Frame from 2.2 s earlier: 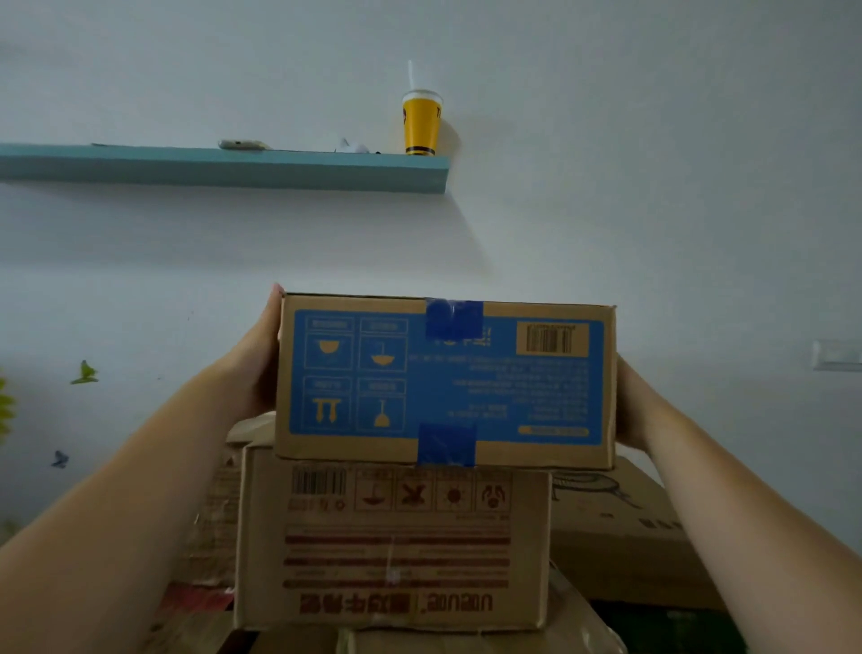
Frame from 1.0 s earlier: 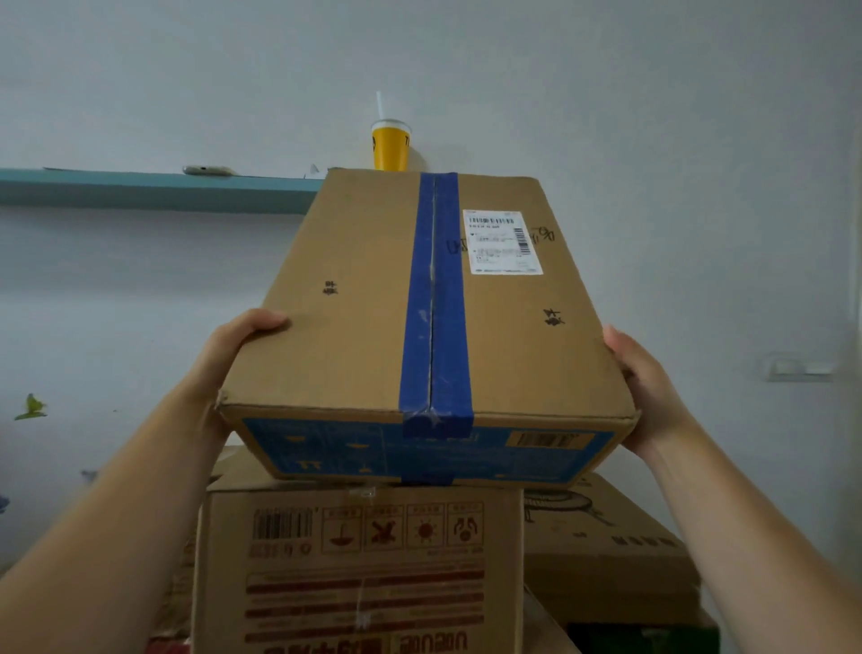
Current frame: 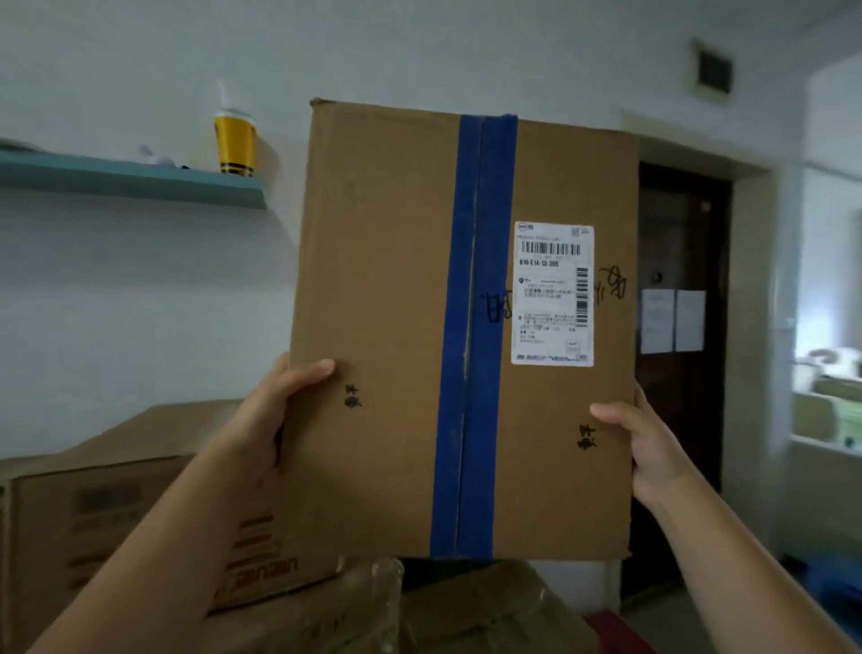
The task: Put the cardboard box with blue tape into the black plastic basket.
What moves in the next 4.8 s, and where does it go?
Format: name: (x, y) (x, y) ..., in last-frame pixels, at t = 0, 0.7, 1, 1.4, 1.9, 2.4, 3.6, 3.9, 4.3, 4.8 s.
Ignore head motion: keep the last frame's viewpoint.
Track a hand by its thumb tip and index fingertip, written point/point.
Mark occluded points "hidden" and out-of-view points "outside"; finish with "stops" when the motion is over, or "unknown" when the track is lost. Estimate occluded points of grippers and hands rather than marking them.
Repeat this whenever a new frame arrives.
cardboard box with blue tape: (466, 337) (681, 418) (727, 439) (728, 483) (822, 592) outside outside outside outside outside
left hand: (341, 373)/(342, 357) (624, 415)/(624, 428) (680, 444)/(694, 454) (686, 472)/(693, 479) (761, 512)/(768, 519) (822, 633)/(814, 637) outside outside outside outside
right hand: (576, 408)/(585, 369) outside outside outside outside outside outside outside outside outside

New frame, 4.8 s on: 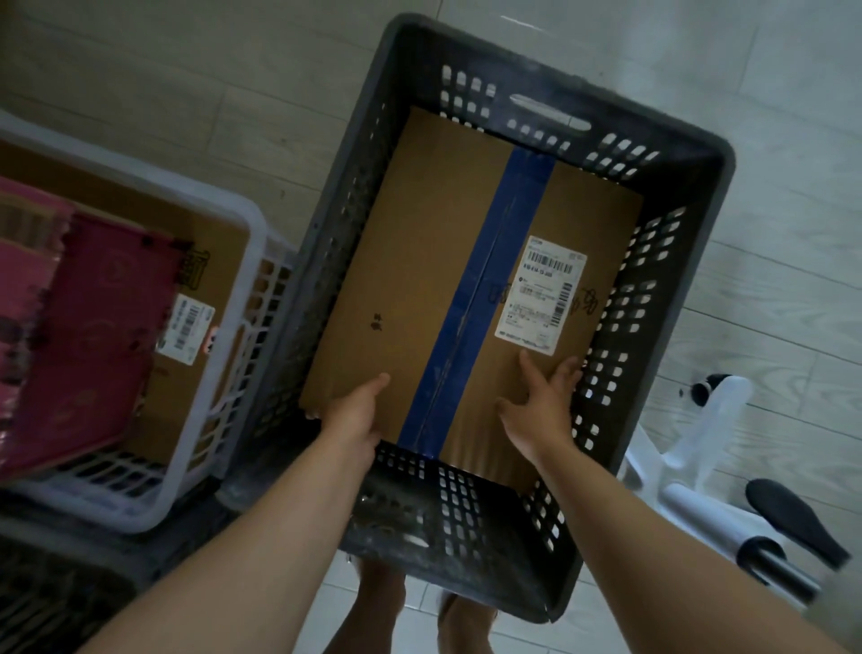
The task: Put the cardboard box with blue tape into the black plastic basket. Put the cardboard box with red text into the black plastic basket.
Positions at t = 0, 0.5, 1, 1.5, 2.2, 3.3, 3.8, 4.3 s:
left hand: (385, 374)/(344, 397) (370, 331)/(306, 338) unknown
right hand: (495, 397)/(523, 348) (492, 369)/(527, 284) unknown

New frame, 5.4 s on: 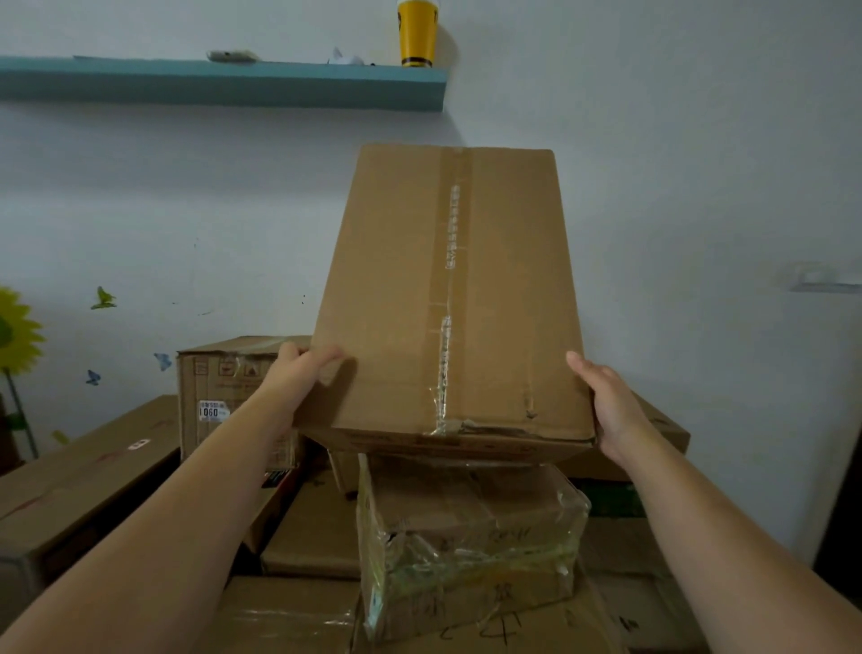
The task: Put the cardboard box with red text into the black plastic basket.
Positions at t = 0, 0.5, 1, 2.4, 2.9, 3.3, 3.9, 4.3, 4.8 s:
cardboard box with red text: (450, 297) (444, 286) (452, 289) (421, 272) (399, 281) (415, 336) (442, 438) (447, 363) (458, 294)
left hand: (345, 344)/(314, 352) (356, 343)/(329, 338) (371, 352)/(327, 334) (274, 335)/(317, 353) (222, 267)/(300, 302) (209, 297)/(295, 331) (300, 368)/(319, 412) (307, 412)/(319, 363) (283, 427)/(292, 326)
right hand: (557, 357)/(558, 370) (536, 361)/(563, 341) (528, 379)/(570, 343) (591, 285)/(548, 323) (592, 259)/(544, 304) (575, 308)/(534, 323) (587, 332)/(553, 396) (583, 381)/(557, 380) (600, 423)/(564, 372)

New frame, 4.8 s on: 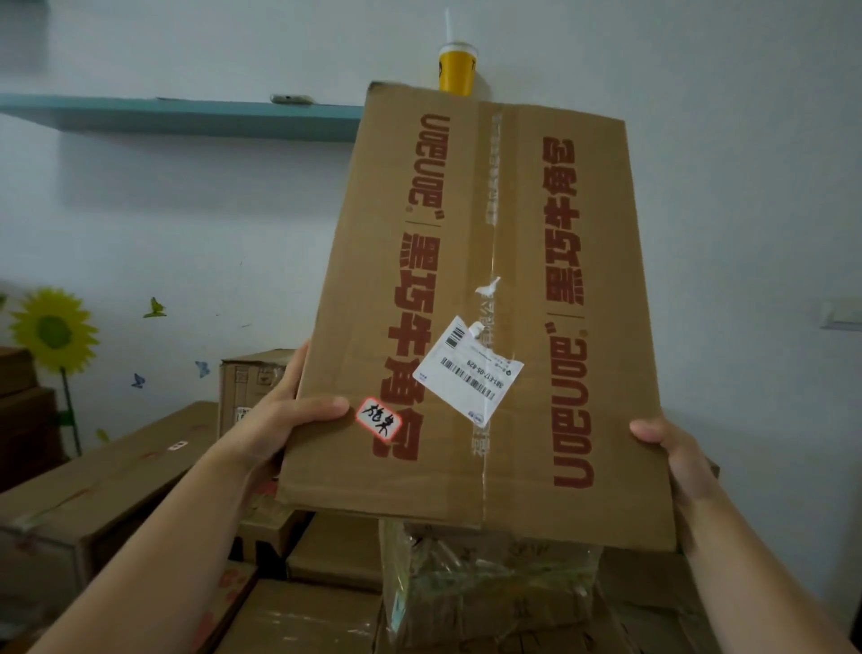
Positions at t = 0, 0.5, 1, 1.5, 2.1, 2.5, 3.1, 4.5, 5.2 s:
cardboard box with red text: (485, 317) (506, 293) (755, 313) outside outside outside outside outside (811, 638)
left hand: (346, 422)/(344, 339) (356, 410)/(359, 337) (607, 400)/(572, 341) outside outside outside/(851, 569) outside (861, 641)/(817, 643) outside/(842, 541)
right hand: (622, 440)/(588, 394) (652, 422)/(624, 387) outside outside outside outside outside outside outside

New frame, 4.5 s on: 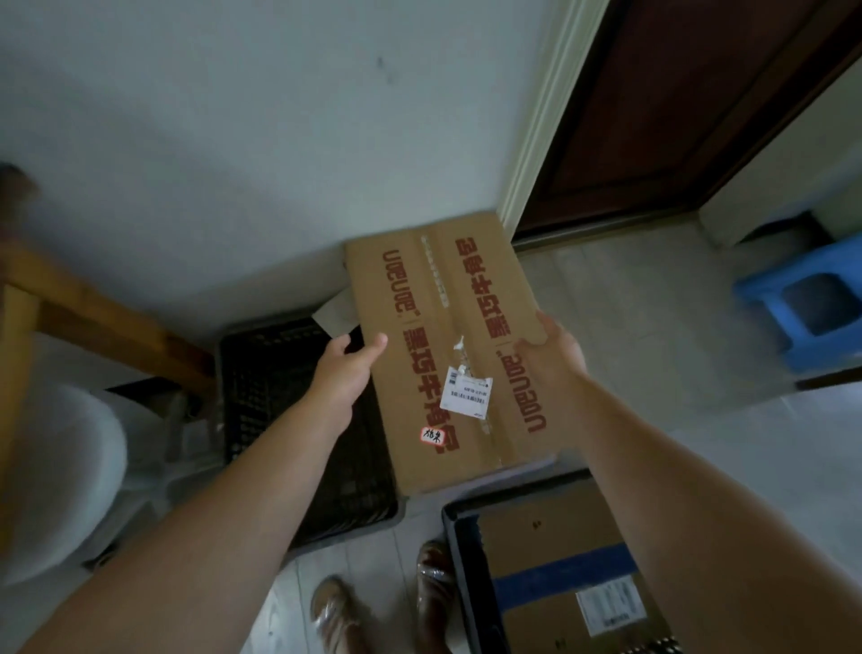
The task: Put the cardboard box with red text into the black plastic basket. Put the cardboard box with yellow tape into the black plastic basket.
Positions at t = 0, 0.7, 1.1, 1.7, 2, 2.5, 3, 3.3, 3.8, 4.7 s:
cardboard box with red text: (451, 351) outside stops
left hand: (381, 331)/(344, 333) outside unknown
right hand: (519, 344)/(525, 313) (90, 535)/(289, 331) unknown

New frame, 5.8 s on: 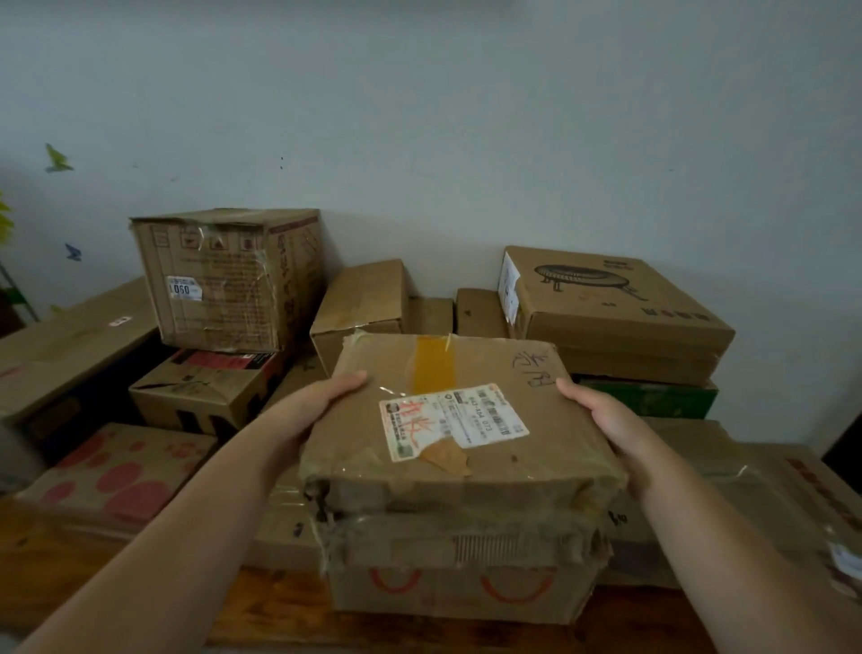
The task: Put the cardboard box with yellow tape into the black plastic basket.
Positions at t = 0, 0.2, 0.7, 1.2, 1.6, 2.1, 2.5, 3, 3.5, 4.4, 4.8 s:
cardboard box with yellow tape: (458, 438) (460, 439) (466, 392) (476, 384) (543, 361) outside outside (861, 445) (730, 467) (661, 542) (631, 544)
left hand: (372, 373)/(373, 403) (371, 374)/(373, 404) (362, 362)/(369, 356) (352, 363)/(363, 330) (433, 321)/(423, 321) (857, 368)/(800, 366) outside (807, 382)/(775, 408) (685, 427)/(662, 444) (623, 505)/(610, 516) (599, 514)/(583, 523)
right hand: (552, 379)/(532, 393) (553, 384)/(536, 399) (575, 381)/(563, 365) (611, 395)/(589, 352) (714, 356)/(663, 354) outside outside outside (782, 427)/(773, 436) (702, 529)/(707, 531) (664, 533)/(664, 532)

